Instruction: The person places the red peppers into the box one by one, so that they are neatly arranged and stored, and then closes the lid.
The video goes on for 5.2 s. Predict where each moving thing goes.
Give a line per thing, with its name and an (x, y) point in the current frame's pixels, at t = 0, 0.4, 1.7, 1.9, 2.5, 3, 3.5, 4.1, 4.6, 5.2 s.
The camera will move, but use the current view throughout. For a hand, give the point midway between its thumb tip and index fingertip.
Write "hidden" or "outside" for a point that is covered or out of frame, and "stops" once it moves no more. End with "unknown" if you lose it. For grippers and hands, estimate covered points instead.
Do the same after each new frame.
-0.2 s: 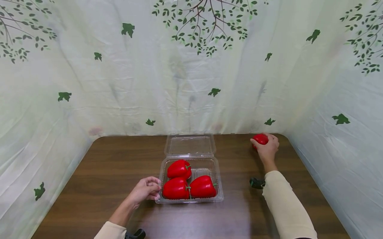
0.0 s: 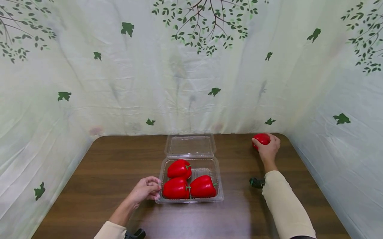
red bell pepper: (262, 141) (260, 140) (261, 142) (261, 142) (260, 142) (259, 142) (251, 143) (235, 146) (220, 153) (210, 158)
right hand: (255, 136) (253, 136) (254, 140) (254, 141) (253, 142) (253, 141) (246, 142) (234, 145) (221, 151) (209, 155)

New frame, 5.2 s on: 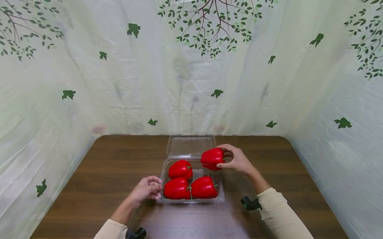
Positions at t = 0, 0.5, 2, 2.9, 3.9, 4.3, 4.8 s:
red bell pepper: (212, 159) (207, 162) (202, 166) stops
right hand: (211, 156) (204, 158) (199, 164) (201, 166) (202, 165) (207, 156) (209, 145)

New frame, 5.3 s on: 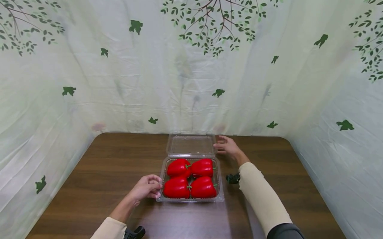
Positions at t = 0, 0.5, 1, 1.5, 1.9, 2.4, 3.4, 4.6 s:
right hand: (211, 141) (209, 143) (210, 142) (209, 140) (210, 141) (211, 140) (210, 138) (213, 153)

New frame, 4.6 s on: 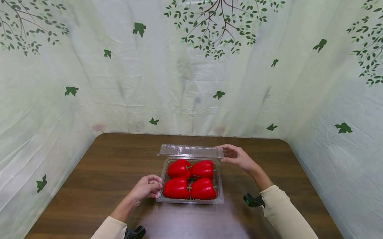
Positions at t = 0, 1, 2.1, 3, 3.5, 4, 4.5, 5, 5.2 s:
right hand: (213, 154) (214, 177) (211, 187) (210, 189) (210, 189) (210, 186) (215, 181) (215, 185) (214, 186)

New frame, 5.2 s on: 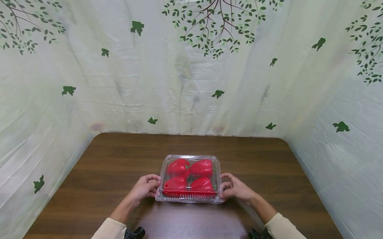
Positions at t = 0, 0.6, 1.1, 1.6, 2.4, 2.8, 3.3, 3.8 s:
left hand: (155, 180) (155, 180) (156, 180) (155, 184) (155, 188) stops

